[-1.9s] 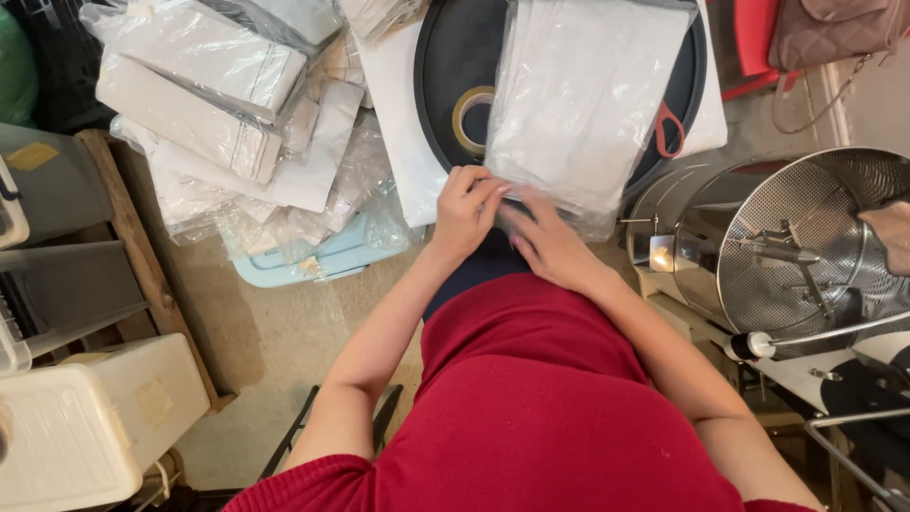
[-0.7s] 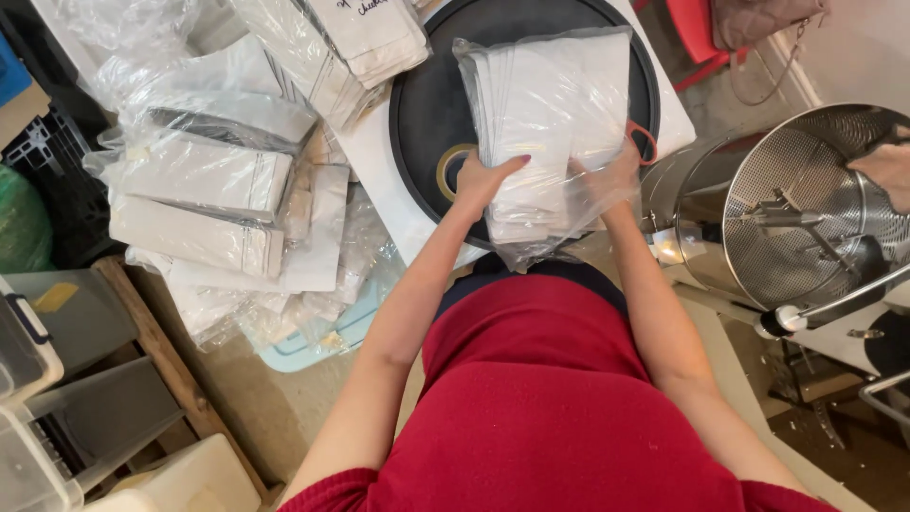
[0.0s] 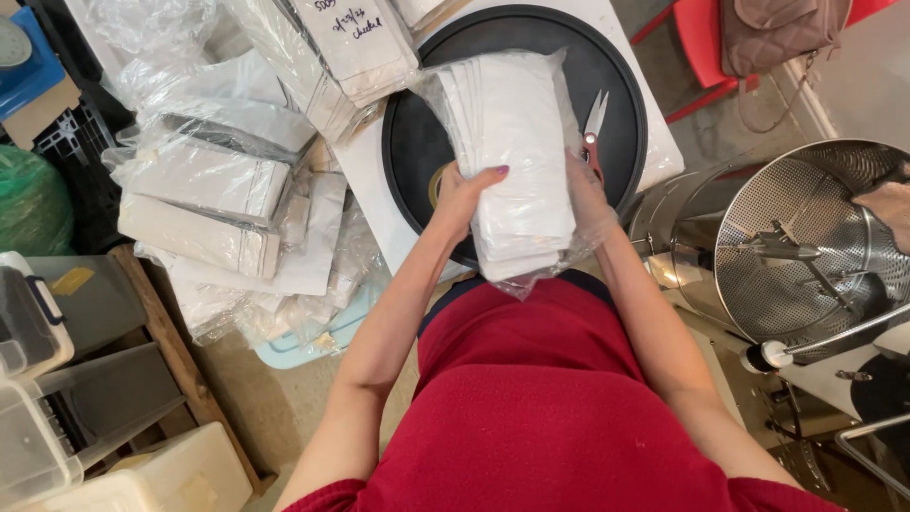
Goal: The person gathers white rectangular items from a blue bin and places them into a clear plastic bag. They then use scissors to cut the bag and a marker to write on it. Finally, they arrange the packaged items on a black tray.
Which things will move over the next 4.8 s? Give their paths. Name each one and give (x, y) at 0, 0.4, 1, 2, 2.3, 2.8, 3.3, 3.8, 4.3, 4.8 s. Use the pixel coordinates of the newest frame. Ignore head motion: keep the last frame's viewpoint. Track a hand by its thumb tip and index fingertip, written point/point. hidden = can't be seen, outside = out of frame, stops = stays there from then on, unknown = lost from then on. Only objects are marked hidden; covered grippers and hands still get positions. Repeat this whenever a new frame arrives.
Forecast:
clear plastic bag: (515, 168) (515, 167) (515, 164) (453, 161) (414, 161) (315, 182) (384, 177) (441, 165) (447, 176) (418, 192)
thick stack of white paper bags: (515, 164) (525, 168) (496, 172) (393, 181) (367, 177) (262, 211) (332, 202) (403, 182) (440, 193) (486, 198)
thin stack of white paper bags: hidden hidden hidden (431, 224) (426, 222) (514, 203) (469, 185) stops
left hand: (521, 168)/(501, 158) (537, 198)/(519, 192) (493, 221)/(475, 191) (384, 184)/(381, 166) (357, 181)/(348, 165) (227, 225)/(235, 211) (297, 209)/(309, 197) (379, 194)/(371, 180) (341, 170)/(355, 160) (265, 185)/(271, 168)
right hand: (559, 134)/(555, 135) (585, 148)/(575, 140) (563, 163)/(561, 149) (492, 186)/(500, 143) (491, 212)/(503, 187) (572, 178)/(576, 165) (554, 141)/(570, 123) (463, 183)/(451, 178) (465, 211)/(463, 173) (512, 207)/(509, 164)

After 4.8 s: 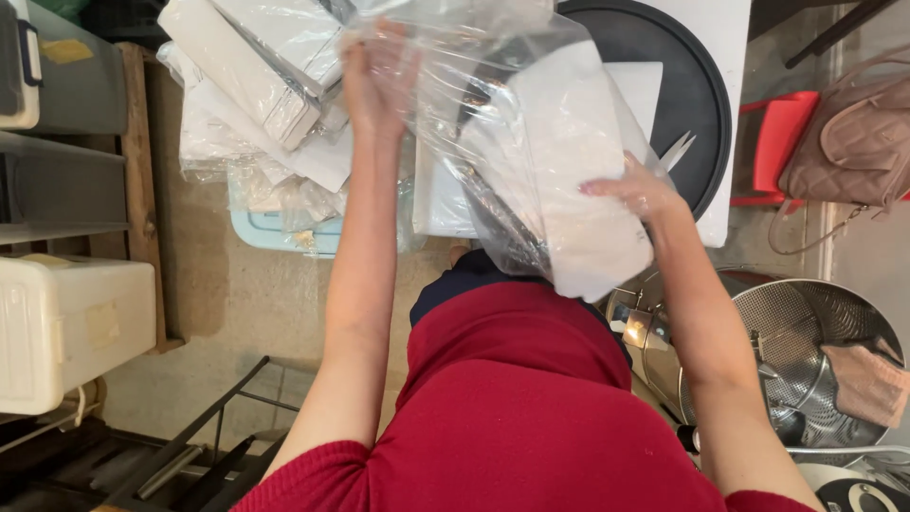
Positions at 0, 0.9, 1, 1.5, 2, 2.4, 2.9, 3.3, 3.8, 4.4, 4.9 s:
clear plastic bag: (491, 135) (311, 130) (335, 114) (370, 117) stops
thick stack of white paper bags: (569, 168) (634, 154) (630, 156) (607, 148) (595, 125) (595, 127) (592, 125) (590, 122) (610, 123) (593, 121) (594, 122)
roll of yellowish tape: (517, 151) (517, 151) (517, 151) (517, 151) (517, 151) (501, 141) (486, 132) (480, 100) stops
left hand: (357, 43)/(371, 29) (276, 33)/(275, 26) (325, 27)/(325, 15) (413, 40)/(422, 21) (525, 124)/(525, 95) (553, 132)/(540, 85) (470, 126)/(486, 98) (521, 103)/(522, 59) (598, 149)/(574, 99) (605, 144)/(551, 92) (624, 144)/(537, 100)
right hand: (581, 191)/(592, 152) (626, 169)/(653, 144) (625, 161)/(652, 139) (598, 157)/(640, 146) (589, 127)/(629, 124) (588, 127)/(658, 115) (583, 132)/(652, 116) (583, 127)/(655, 113) (589, 96)/(651, 81) (607, 115)/(649, 100) (634, 108)/(633, 95)

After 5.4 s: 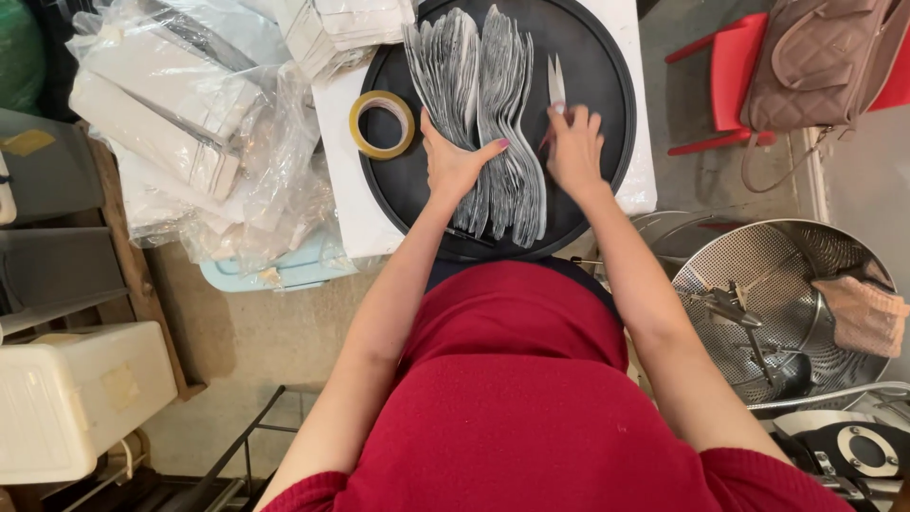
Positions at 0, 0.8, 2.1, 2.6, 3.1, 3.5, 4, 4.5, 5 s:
red-handled scissors: (560, 110) (566, 81) stops
left hand: (505, 137)/(419, 106) (506, 144)/(517, 115) (506, 146)/(508, 114) (506, 147)/(507, 115) (506, 146)/(507, 114) (504, 147)/(506, 115) (507, 155)/(497, 115) (527, 173)/(498, 116) (525, 171)/(510, 119)
right hand: (556, 141)/(552, 114) (522, 151)/(519, 135) (530, 146)/(539, 131) (537, 147)/(542, 133) (552, 146)/(543, 135) (518, 134)/(569, 91) (506, 101)/(517, 61) (513, 127)/(521, 95) (533, 166)/(526, 155)

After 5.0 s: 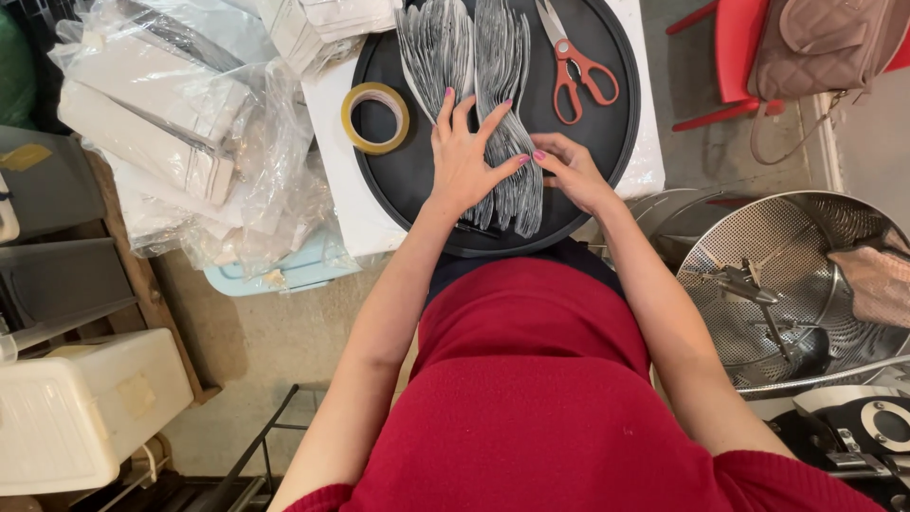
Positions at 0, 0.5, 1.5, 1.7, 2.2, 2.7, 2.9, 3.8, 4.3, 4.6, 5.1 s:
left hand: (527, 156)/(508, 103) (542, 167)/(518, 114) (539, 167)/(518, 113) (539, 168)/(514, 107) (535, 166)/(512, 109) (532, 166)/(523, 118) (530, 167)/(521, 119) stops
right hand: (534, 151)/(526, 140) (542, 139)/(527, 146) (573, 144)/(564, 122) (567, 149)/(546, 144) (532, 180)/(539, 133) (532, 182)/(539, 132) (536, 175)/(539, 135) (534, 179)/(546, 148) (546, 172)/(550, 140) (556, 168)/(554, 137) (538, 174)/(546, 137)

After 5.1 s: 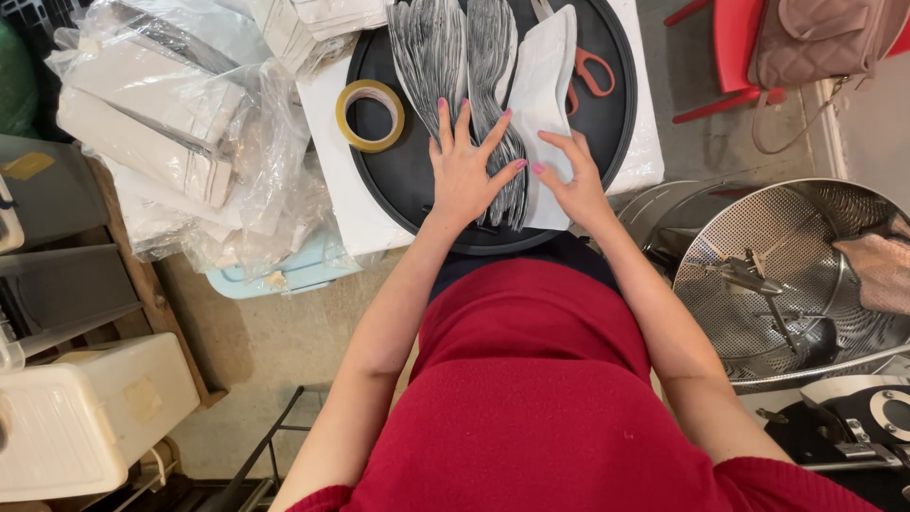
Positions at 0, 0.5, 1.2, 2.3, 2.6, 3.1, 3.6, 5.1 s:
right hand: (536, 166)/(542, 129) (543, 165)/(540, 138) (531, 169)/(534, 134) (522, 174)/(530, 146) (547, 168)/(545, 139) (526, 143)/(531, 138) (528, 143)/(526, 138) (528, 135)/(531, 125)

